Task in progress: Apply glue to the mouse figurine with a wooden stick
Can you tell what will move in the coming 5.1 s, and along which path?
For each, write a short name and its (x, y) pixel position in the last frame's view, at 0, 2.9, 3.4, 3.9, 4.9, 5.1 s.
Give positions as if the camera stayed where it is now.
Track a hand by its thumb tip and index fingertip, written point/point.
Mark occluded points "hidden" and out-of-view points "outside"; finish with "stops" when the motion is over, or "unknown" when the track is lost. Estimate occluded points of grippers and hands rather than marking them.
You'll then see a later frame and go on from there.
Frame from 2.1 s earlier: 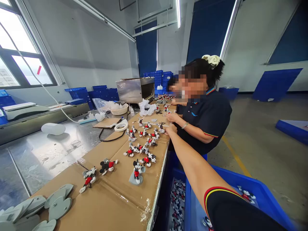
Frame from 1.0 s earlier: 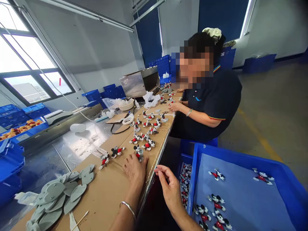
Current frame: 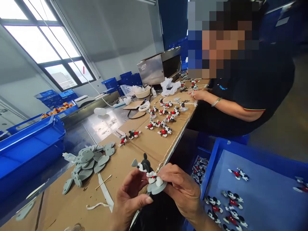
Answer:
mouse figurine with gray base and megaphone: (150, 175) hidden hidden hidden outside outside
wooden stick with cotton tip: (103, 182) hidden outside outside outside outside
right hand: (160, 187)/(162, 178) (98, 183)/(100, 186) outside outside outside unknown

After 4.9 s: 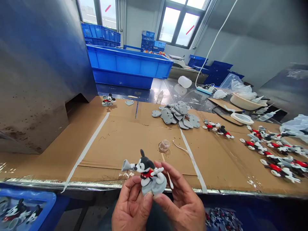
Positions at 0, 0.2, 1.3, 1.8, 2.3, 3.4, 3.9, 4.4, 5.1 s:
mouse figurine with gray base and megaphone: (148, 173) (142, 185) (140, 193) (132, 178) (128, 168) (134, 165) (134, 167) (131, 168) (131, 170)
wooden stick with cotton tip: (167, 172) (168, 177) (168, 172) (181, 147) (177, 145) (185, 147) (160, 172) (154, 173) (150, 172)
right hand: (159, 192)/(164, 163) (158, 202)/(163, 169) (158, 211)/(162, 168) (184, 145)/(177, 143) (179, 143)/(175, 144) (187, 143)/(188, 151) (163, 173)/(161, 175) (156, 174)/(153, 175) (153, 172)/(150, 172)

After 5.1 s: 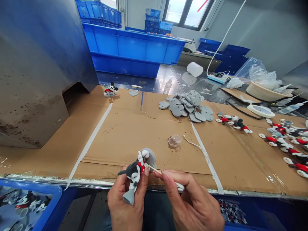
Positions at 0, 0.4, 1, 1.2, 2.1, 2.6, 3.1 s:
wooden stick with cotton tip: (162, 174) (160, 171) (159, 169) (159, 169) (160, 167) (159, 167) (157, 166)
right hand: (166, 174)/(162, 174) (164, 171)/(159, 172) (163, 170)/(159, 171) (162, 169)/(158, 171) (163, 167)/(158, 170) (163, 165)/(159, 170) (164, 168)/(162, 178)

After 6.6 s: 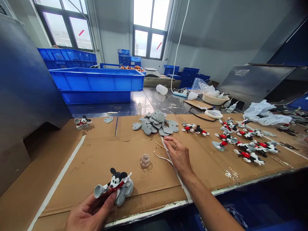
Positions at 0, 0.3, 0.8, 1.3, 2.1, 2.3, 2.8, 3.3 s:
mouse figurine with gray base and megaphone: (117, 186) (120, 195) (126, 205) (123, 223) (127, 217) outside outside outside
left hand: (118, 193)/(115, 186) (118, 200)/(118, 194) outside/(114, 216) outside outside/(111, 207) outside/(109, 207) outside outside/(117, 230)
right hand: (166, 141)/(164, 140) (139, 199)/(140, 175) (130, 228)/(129, 203) outside/(123, 217) outside/(123, 216) outside/(139, 200) outside outside

